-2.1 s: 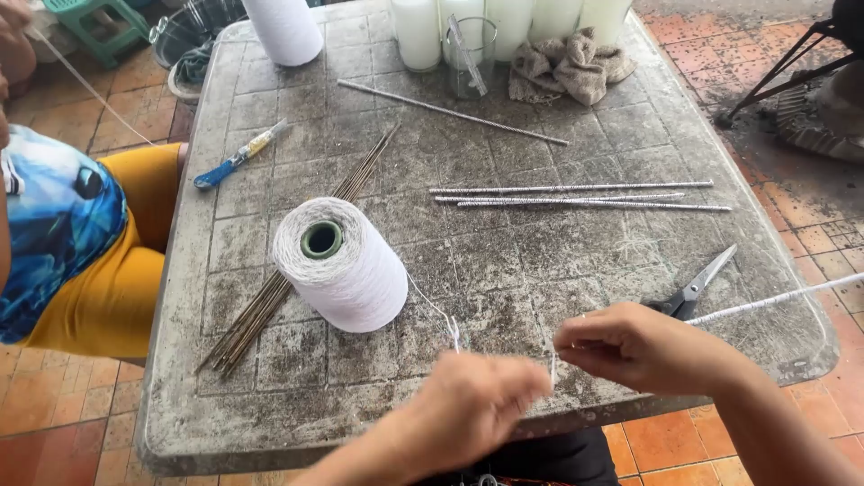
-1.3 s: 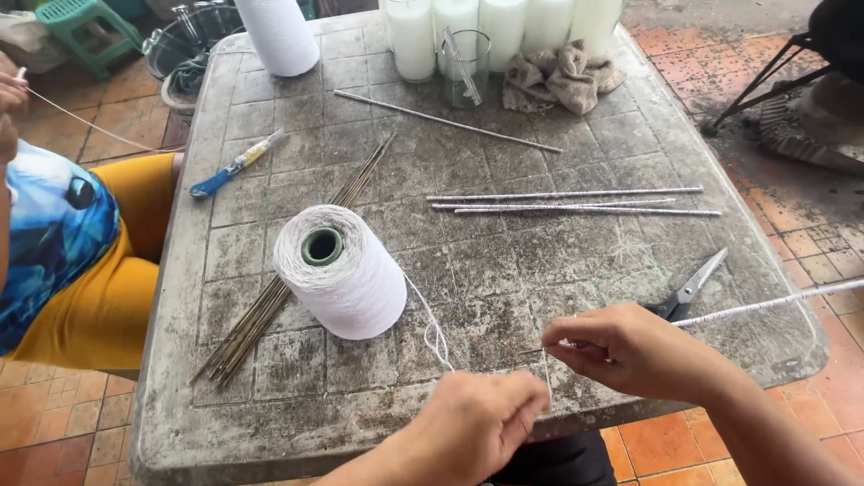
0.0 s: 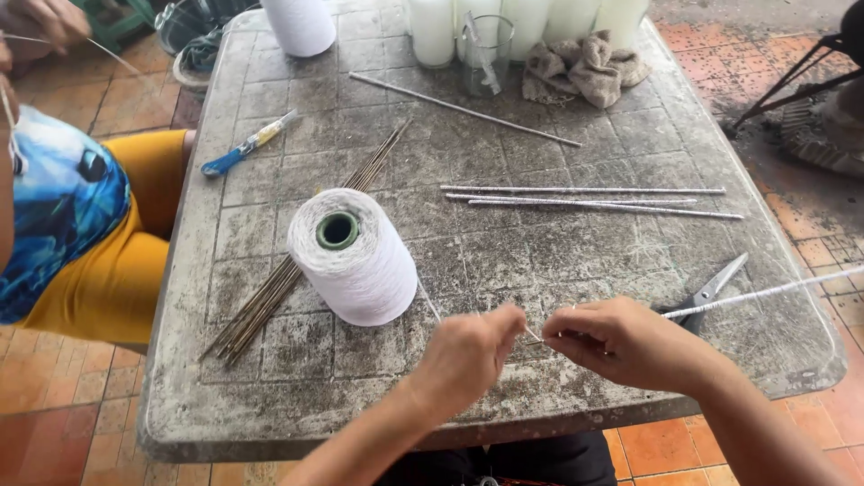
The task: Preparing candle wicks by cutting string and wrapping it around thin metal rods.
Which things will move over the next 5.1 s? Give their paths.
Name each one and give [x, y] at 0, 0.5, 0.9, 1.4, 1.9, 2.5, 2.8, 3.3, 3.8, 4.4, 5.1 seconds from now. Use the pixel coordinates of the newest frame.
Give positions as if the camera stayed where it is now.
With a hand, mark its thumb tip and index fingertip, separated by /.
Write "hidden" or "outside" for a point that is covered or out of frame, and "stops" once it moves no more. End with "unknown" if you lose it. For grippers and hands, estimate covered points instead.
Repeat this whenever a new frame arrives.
string-wrapped rod: [702, 308] [691, 311] [685, 318] [695, 329] [686, 339] [681, 358] [682, 369] [681, 370] [666, 357] [648, 341] [726, 278]
loose white string: [432, 308] [425, 297] [424, 297] [422, 302] [421, 300] [420, 312] [412, 308] [410, 301] [413, 299] [426, 316] [587, 247]
left hand: [518, 327]/[514, 342] [503, 323]/[497, 354] [510, 337]/[496, 367] [516, 331]/[515, 334] [522, 332]/[520, 352] [519, 354]/[518, 348] [519, 332]/[515, 311] [511, 322]/[512, 319] [486, 353]/[506, 365] [519, 367]/[515, 382] [683, 362]/[678, 335]
right hand: [550, 350]/[549, 351] [548, 340]/[537, 333] [543, 335]/[535, 326] [537, 343]/[533, 339] [538, 356]/[557, 370] [532, 325]/[525, 330] [528, 323]/[526, 317] [530, 338]/[526, 343] [535, 317]/[508, 316] [513, 312]/[509, 306] [733, 248]/[729, 242]

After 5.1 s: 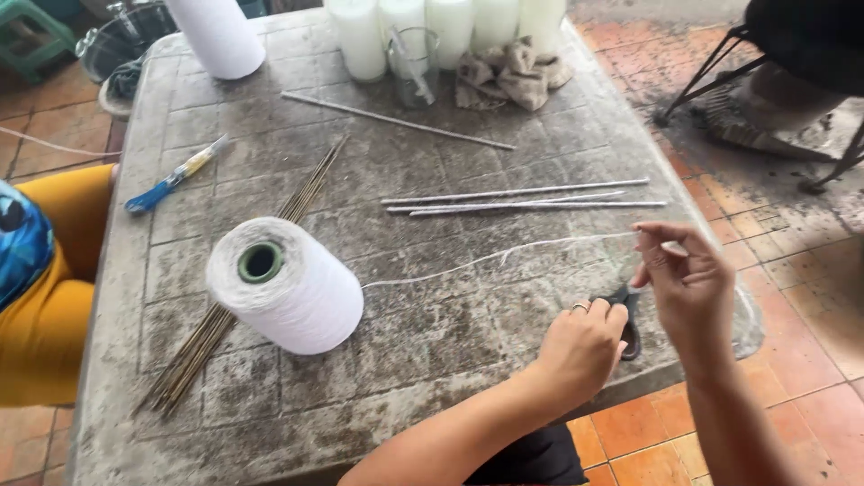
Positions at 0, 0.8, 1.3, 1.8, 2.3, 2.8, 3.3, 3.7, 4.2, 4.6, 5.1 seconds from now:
string-wrapped rod: [640, 267] hidden hidden hidden [696, 367] [719, 361] [753, 367] [570, 256] [521, 241] [526, 218] [534, 213]
black-handled scissors: [629, 297] [633, 357] [645, 338] [626, 327] [591, 307] [579, 306] [534, 306] [563, 318] [567, 320] [566, 310] [576, 284]
loose white string: [499, 255] [584, 256] [538, 312] [520, 313] [508, 298] [508, 298] [508, 298] [508, 298] [508, 298] [508, 298] [389, 344]
left hand: [621, 348]/[613, 324] [657, 427]/[647, 377] [636, 414]/[643, 346] [637, 383]/[642, 345] [573, 370]/[562, 284] [550, 350]/[554, 284] [544, 350]/[522, 332] [536, 346]/[535, 324] [499, 245]/[505, 237] [504, 249]/[495, 239] [493, 332]/[482, 333]
right hand: [643, 239]/[639, 233] [710, 271]/[709, 269] [665, 286]/[668, 284] [646, 283]/[647, 285] [641, 290]/[639, 282] [619, 297]/[619, 295] [607, 297]/[605, 283] [717, 394]/[702, 375] [684, 247]/[700, 230] [513, 383]/[509, 351] [480, 373]/[473, 305]

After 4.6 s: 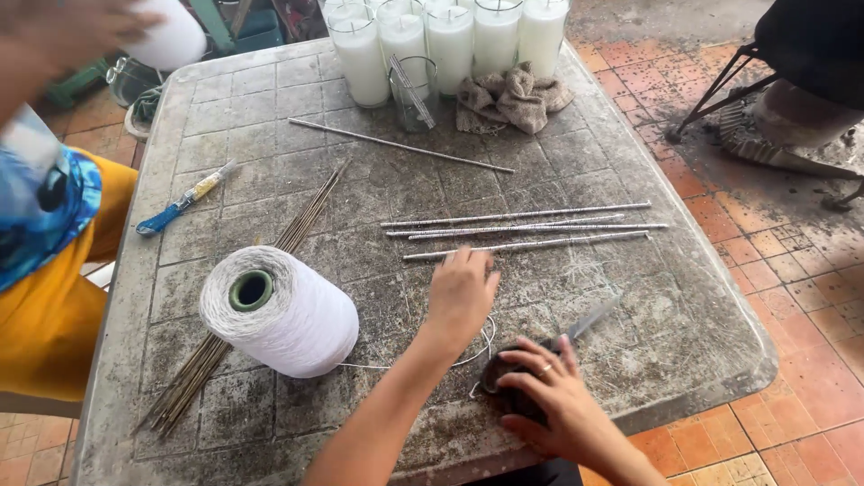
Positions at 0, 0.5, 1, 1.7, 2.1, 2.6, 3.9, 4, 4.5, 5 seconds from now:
black-handled scissors: [560, 343] [576, 310] stops
thin metal rod: hidden hidden hidden hidden hidden hidden [128, 341] [207, 336] [561, 310] [582, 322]
loose white string: [473, 354] [375, 379] [328, 384] [246, 429] [233, 428] [204, 439] [131, 469] [57, 476] [186, 459] [234, 485]
left hand: [497, 280]/[488, 269] [480, 367]/[471, 367] [207, 401]/[202, 393] [407, 447]/[400, 388] [374, 428]/[365, 383] [320, 421]/[316, 407] [127, 357]/[131, 359] [206, 386]/[194, 384] [310, 356]/[327, 341] [424, 374]/[428, 354]
right hand: [502, 420]/[499, 386] [467, 409]/[460, 339] [476, 341]/[475, 372] [398, 413]/[402, 431] [387, 408]/[387, 412] [358, 398]/[360, 399] [301, 437]/[307, 438] [312, 422]/[303, 382] [549, 315]/[533, 315] [564, 328]/[550, 326]

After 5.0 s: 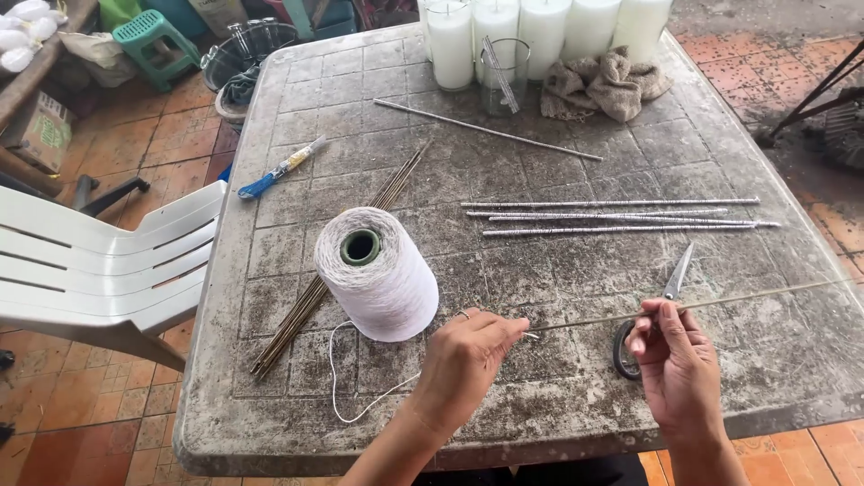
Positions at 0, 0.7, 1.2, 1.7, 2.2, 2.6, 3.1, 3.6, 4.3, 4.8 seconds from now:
thin metal rod: [689, 306] [682, 346] [680, 334] [684, 338] [680, 345] [680, 340] [691, 336] [691, 325] [670, 327] [667, 320]
loose white string: [346, 416] [344, 407] [346, 410] [346, 412] [346, 410] [350, 391] [353, 383] [367, 375] [371, 382] [384, 385]
left hand: [520, 339]/[527, 320] [510, 341]/[516, 324] [529, 356]/[528, 350] [529, 367]/[535, 364] [522, 364]/[520, 377] [518, 344]/[519, 358] [535, 350]/[537, 367] [533, 380]/[533, 396] [507, 342]/[508, 358] [529, 373]/[532, 392]
right hand: [666, 311]/[649, 309] [552, 352]/[551, 345] [540, 363]/[525, 342] [553, 370]/[529, 356] [557, 363]/[529, 347] [556, 363]/[525, 351] [568, 345]/[531, 335] [555, 349]/[531, 338] [541, 372]/[519, 365] [547, 358]/[526, 353]

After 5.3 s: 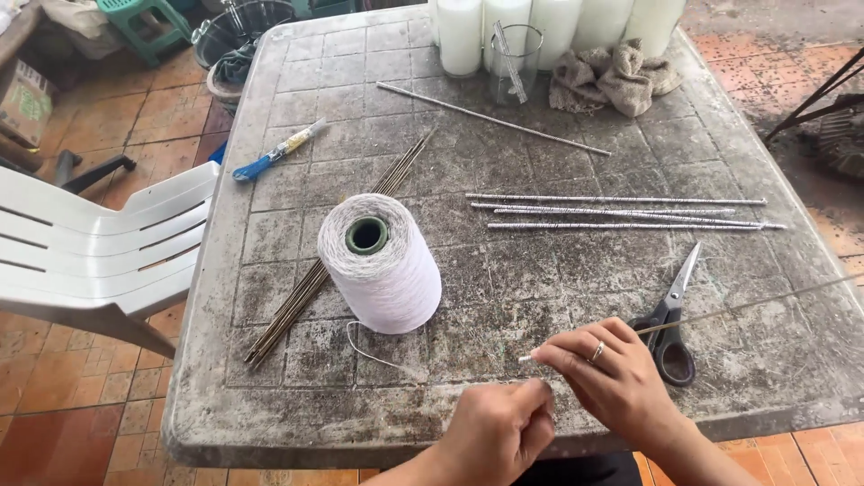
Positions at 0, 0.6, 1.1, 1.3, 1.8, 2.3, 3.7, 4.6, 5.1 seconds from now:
thin metal rod: [693, 319] [693, 345] [696, 352] [691, 337] [693, 351] [694, 344] [689, 330] [702, 337] [702, 337]
loose white string: [391, 363] [397, 375] [416, 352] [384, 372] [380, 372] [392, 364] [418, 375] [426, 369] [412, 349]
left hand: [542, 413]/[541, 418] [546, 407]/[553, 401] [535, 359]/[527, 369] [542, 366]/[529, 378] [532, 339]/[522, 364] [530, 336]/[528, 357] [556, 409]/[549, 427] [568, 397]/[552, 421] [556, 364]/[550, 391]
right hand: [555, 362]/[536, 353] [551, 349]/[548, 343] [567, 362]/[551, 355] [567, 361]/[550, 358] [567, 381]/[550, 372] [576, 383]/[559, 373] [566, 366]/[544, 355] [574, 361]/[558, 355] [566, 372]/[555, 365]

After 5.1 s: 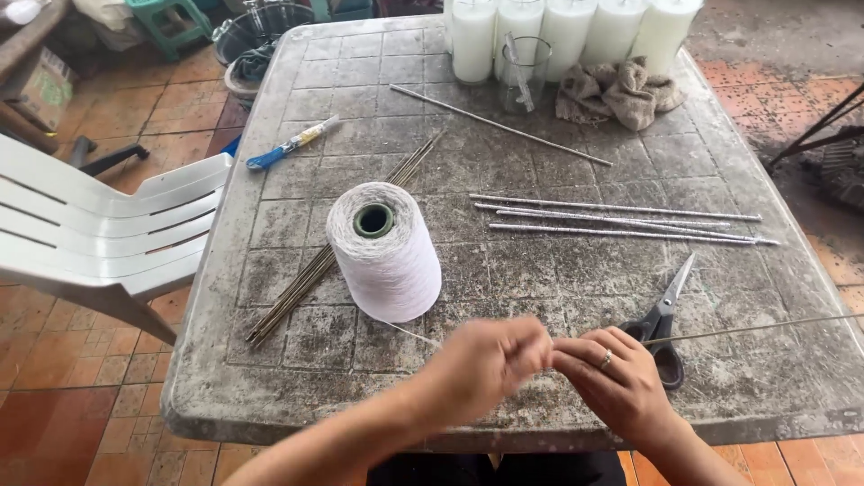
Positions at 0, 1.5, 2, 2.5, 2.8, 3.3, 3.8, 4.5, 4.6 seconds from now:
thin metal rod: [689, 336] hidden [788, 299] [752, 341] [726, 350] [694, 338] [683, 337] [665, 322] [663, 324]
loose white string: [413, 335] [468, 282] [423, 381] [467, 326] [478, 326] [427, 330] [482, 312] [481, 312] [441, 309]
left hand: [550, 355]/[543, 381] [300, 249]/[308, 257] [405, 337]/[455, 321] [569, 333]/[592, 348] [555, 340]/[563, 278] [539, 318]/[532, 340] [557, 364]/[563, 379] [537, 369]/[533, 387] [530, 331]/[524, 344]

